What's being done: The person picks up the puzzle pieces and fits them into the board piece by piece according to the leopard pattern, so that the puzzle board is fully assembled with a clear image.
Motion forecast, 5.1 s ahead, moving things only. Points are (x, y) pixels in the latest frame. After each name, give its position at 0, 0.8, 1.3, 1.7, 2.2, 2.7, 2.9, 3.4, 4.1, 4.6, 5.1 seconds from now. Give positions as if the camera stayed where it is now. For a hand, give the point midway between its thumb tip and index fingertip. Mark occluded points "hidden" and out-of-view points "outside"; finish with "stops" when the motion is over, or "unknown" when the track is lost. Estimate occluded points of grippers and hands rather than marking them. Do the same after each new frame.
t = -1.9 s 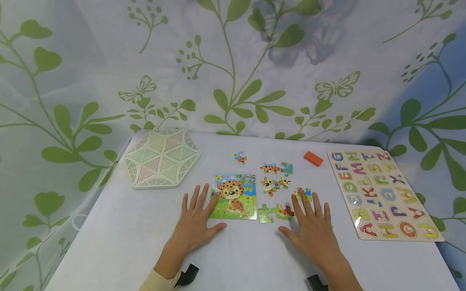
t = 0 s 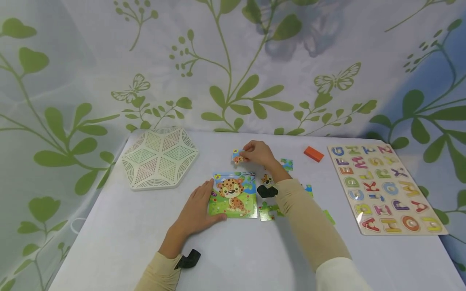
puzzle piece with yellow spot and leopard ear: (239, 157) (220, 178) stops
puzzle piece with spotted leopard forehead: (270, 165) (270, 165) (269, 165) (269, 165) (263, 161) (231, 178) stops
blue puzzle corner piece with tree branch: (287, 164) (287, 164) (287, 164) (287, 164) (287, 164) (287, 164) (287, 164) (285, 161) (283, 156) (254, 171) (247, 178)
left hand: (223, 198) (224, 197) (227, 198) (227, 195) (228, 193) (229, 191) (231, 191) stops
right hand: (244, 154) (227, 178) (245, 167) (276, 164) (271, 160) (239, 176) (237, 177) (267, 162) (292, 161) (260, 165) (250, 177)

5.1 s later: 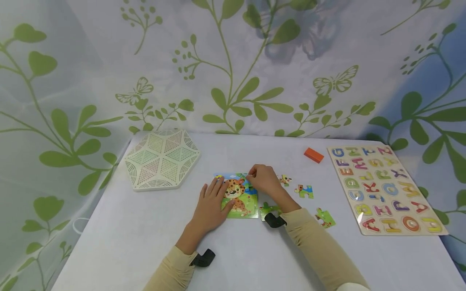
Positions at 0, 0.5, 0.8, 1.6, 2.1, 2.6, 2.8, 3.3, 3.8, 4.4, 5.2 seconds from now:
green puzzle edge piece with leopard cheek: (285, 180) (285, 180) (285, 180) (285, 180) (286, 179) (276, 179) (249, 180) (223, 190) stops
left hand: (235, 192) (234, 192) (234, 192) (226, 196) (224, 197) unknown
right hand: (251, 177) (251, 178) (254, 176) (290, 180) (290, 180) (283, 179) (257, 184) (228, 190) (227, 195) (249, 185) (273, 186)

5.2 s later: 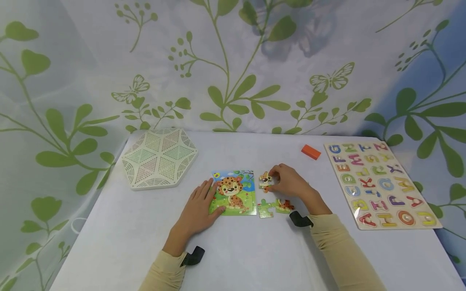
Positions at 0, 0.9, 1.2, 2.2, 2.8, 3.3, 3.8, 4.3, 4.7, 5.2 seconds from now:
puzzle piece with leopard face: (266, 181) (232, 191) stops
blue-green puzzle piece with tail tip: (302, 187) (302, 187) (302, 187) (302, 187) (302, 187) (302, 187) (302, 186) (303, 187) (284, 181) (245, 188)
left hand: (223, 195) (230, 200) (232, 202) (233, 200) stops
right hand: (271, 184) (240, 187) (239, 188) (238, 189) (237, 188) (241, 189) (302, 183) (306, 191) (284, 181) (242, 186)

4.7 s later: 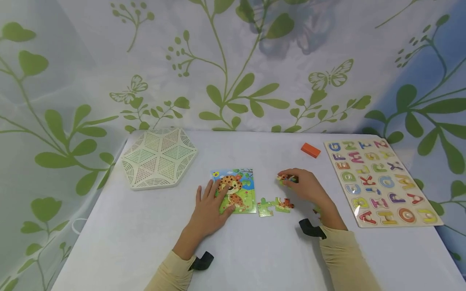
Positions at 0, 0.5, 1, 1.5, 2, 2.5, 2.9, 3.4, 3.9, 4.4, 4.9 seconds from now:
blue-green puzzle piece with tail tip: (284, 179) (245, 187) stops
green grass puzzle corner piece: (264, 208) (264, 208) (264, 208) (264, 208) (265, 208) (241, 199) (218, 203) (218, 204) stops
puzzle piece with leopard body and paws: (284, 205) (284, 205) (284, 205) (284, 205) (284, 205) (284, 205) (284, 205) (284, 205) (281, 204) (259, 207) (234, 202)
left hand: (235, 196) (237, 197) (240, 199) (241, 199) (232, 199) (224, 200) (220, 196) (220, 195) (220, 196) (220, 195) (225, 196)
right hand: (284, 180) (242, 185) (247, 185) (288, 200) (270, 212) (246, 201) (226, 198) (227, 199) (289, 206) (266, 205) (238, 199)

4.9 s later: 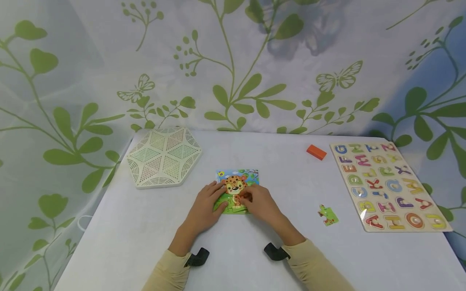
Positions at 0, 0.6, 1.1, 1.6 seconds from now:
right hand: (243, 200) (243, 202) (303, 207) (325, 219)

